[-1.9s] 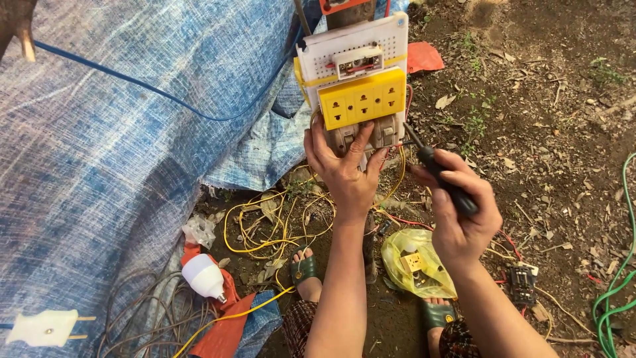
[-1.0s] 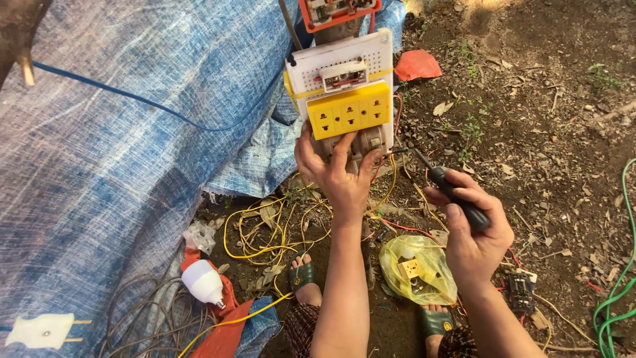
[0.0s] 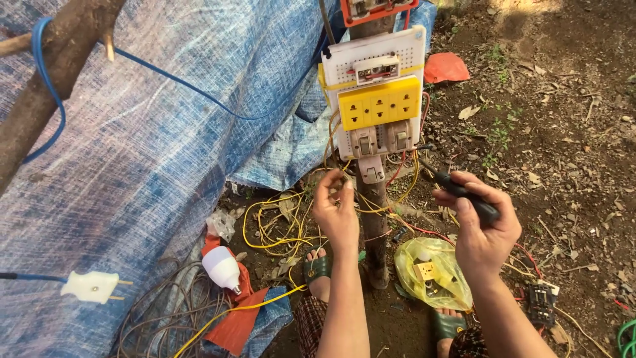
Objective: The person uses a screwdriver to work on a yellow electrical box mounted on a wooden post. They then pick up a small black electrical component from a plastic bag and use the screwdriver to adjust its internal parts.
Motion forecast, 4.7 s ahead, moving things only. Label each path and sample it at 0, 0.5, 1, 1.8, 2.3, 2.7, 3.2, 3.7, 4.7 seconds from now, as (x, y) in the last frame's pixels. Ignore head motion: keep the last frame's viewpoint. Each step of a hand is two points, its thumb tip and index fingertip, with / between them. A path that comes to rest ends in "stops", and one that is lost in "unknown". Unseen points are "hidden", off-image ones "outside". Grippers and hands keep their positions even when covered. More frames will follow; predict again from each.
black-handled screwdriver: (457, 190) (459, 200) (473, 208) (547, 205) (429, 271) hidden hidden hidden (526, 290)
black electrical switch block with cream cover: (541, 304) (541, 304) (541, 304) (541, 304) (541, 304) (541, 304) (541, 304) (521, 278) (488, 284)
left hand: (352, 185)/(341, 171) (365, 173)/(344, 151) (363, 170)/(340, 152) (363, 174)/(332, 153) (408, 238)/(402, 220) (410, 247)/(406, 227) (407, 248)/(402, 230) (409, 251)/(407, 231) (422, 241)/(420, 223)
right hand: (461, 202)/(469, 189) (463, 213)/(470, 201) (474, 216)/(478, 206) (550, 204)/(559, 195) (425, 281)/(424, 271) (445, 260)/(438, 257) (424, 264)/(418, 255) (510, 263)/(514, 261) (516, 277)/(507, 274)

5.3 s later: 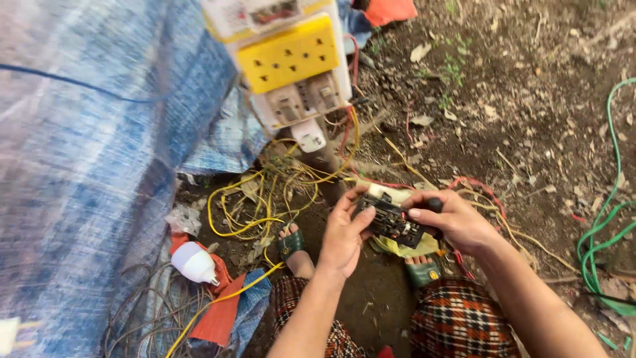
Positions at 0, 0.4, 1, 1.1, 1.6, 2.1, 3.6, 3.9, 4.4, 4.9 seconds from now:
black-handled screwdriver: (433, 207) (424, 216) (410, 230) (410, 233) (417, 232) (427, 232) (420, 243) (418, 245) (428, 252) (425, 253)
black electrical switch block with cream cover: (391, 220) (394, 243) (388, 253) (385, 254) (381, 254) (382, 255) (380, 235) stops
left hand: (372, 209)/(367, 188) (357, 249)/(353, 222) (353, 273)/(353, 241) (353, 275)/(353, 243) (353, 269)/(354, 240) (350, 258)/(352, 234) (334, 237)/(336, 217) stops
right hand: (410, 214)/(404, 210) (394, 224)/(379, 225) (395, 248)/(381, 224) (395, 252)/(381, 225) (391, 258)/(384, 220) (395, 258)/(387, 216) (393, 250)/(387, 219) (391, 250)/(380, 221) (420, 225)/(400, 212) (409, 235)/(397, 214)

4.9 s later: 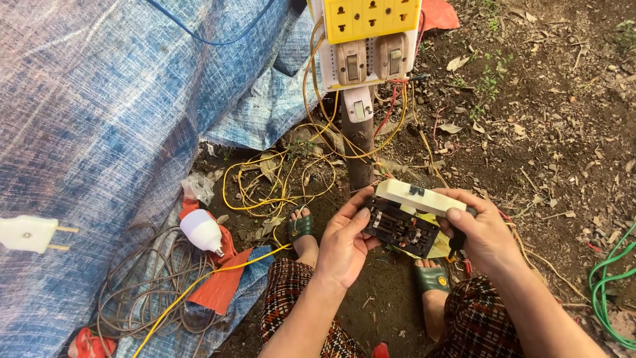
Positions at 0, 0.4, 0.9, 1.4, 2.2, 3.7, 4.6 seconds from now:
black-handled screwdriver: (460, 234) (456, 221) (455, 222) (448, 230) (441, 232) (456, 216) (446, 218)
black electrical switch block with cream cover: (403, 224) (399, 221) (399, 222) (394, 218) (392, 221) (393, 225) (386, 222)
left hand: (365, 211)/(369, 190) (363, 209)/(367, 189) (361, 208)/(365, 188) (352, 205)/(356, 187) (352, 200)/(361, 184) (369, 220)/(368, 186) (363, 216)/(359, 183)
right hand: (447, 212)/(433, 194) (429, 228)/(421, 200) (427, 225)/(420, 200) (415, 255)/(411, 190) (413, 257)/(408, 194) (434, 215)/(431, 205) (416, 227)/(415, 201)

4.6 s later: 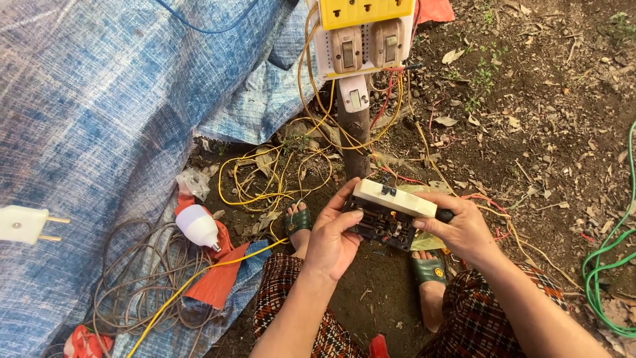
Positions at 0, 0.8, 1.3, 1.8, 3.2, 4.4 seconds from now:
black-handled screwdriver: (443, 216) (441, 208) (479, 211) (419, 215) (422, 211) (426, 214)
left hand: (359, 214)/(356, 180) (353, 210)/(348, 177) (358, 215)/(358, 180) (357, 203)/(359, 178) (355, 200)/(361, 178) (366, 235)/(370, 179)
right hand: (413, 225)/(413, 198) (426, 204)/(417, 199) (468, 204)/(464, 185) (401, 226)/(399, 207) (408, 216)/(407, 204) (415, 217)/(415, 210)

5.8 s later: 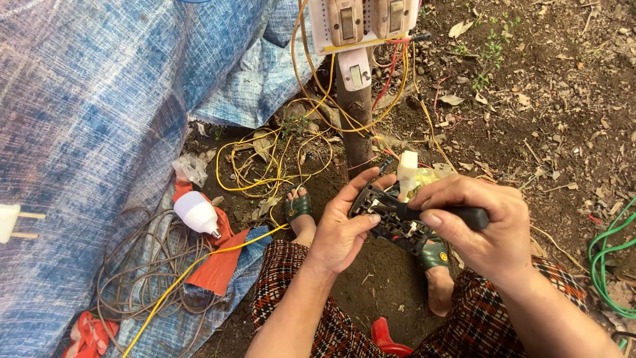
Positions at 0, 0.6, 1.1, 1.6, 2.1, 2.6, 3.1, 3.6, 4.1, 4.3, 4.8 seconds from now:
black-handled screwdriver: (437, 214) (413, 212) (406, 202) (416, 201) (405, 202) (412, 198) stops
left hand: (377, 222)/(376, 168) (377, 224)/(378, 172) (376, 220)/(376, 173) (369, 223)/(375, 172) (370, 223)/(373, 172) (365, 219)/(369, 169) stops
right hand: (420, 221)/(426, 214) (411, 233)/(409, 207) (394, 219)/(401, 192) (402, 218)/(408, 194) (392, 218)/(392, 194) (401, 216)/(404, 188) (397, 218)/(400, 192) (398, 219)/(405, 191) (396, 217)/(405, 187) (392, 216)/(404, 186) (389, 211)/(412, 184)

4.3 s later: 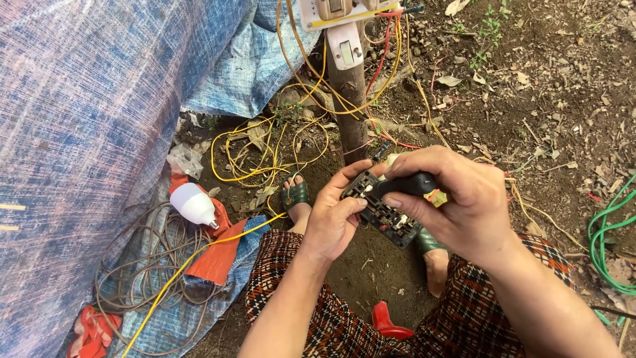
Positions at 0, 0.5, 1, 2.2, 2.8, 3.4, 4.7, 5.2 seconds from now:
black-handled screwdriver: (400, 185) (404, 184) (401, 180) (388, 189) (391, 190) (386, 191) (423, 168) (421, 187)
black electrical switch block with cream cover: (381, 209) (381, 209) (382, 209) (381, 210) (381, 210) (380, 210) (372, 198) (354, 179)
left hand: (360, 207)/(368, 162) (361, 208)/(368, 162) (361, 210)/(370, 163) (363, 208)/(370, 166) (365, 206)/(373, 167) (362, 206)/(369, 168) (350, 200)/(354, 156) (328, 187)/(321, 142)
right hand: (386, 203)/(397, 171) (383, 197)/(406, 168) (378, 193)/(402, 165) (383, 212)/(381, 174) (374, 203)/(386, 176) (375, 209)/(371, 171) (412, 176)/(440, 148) (402, 178)/(387, 159)

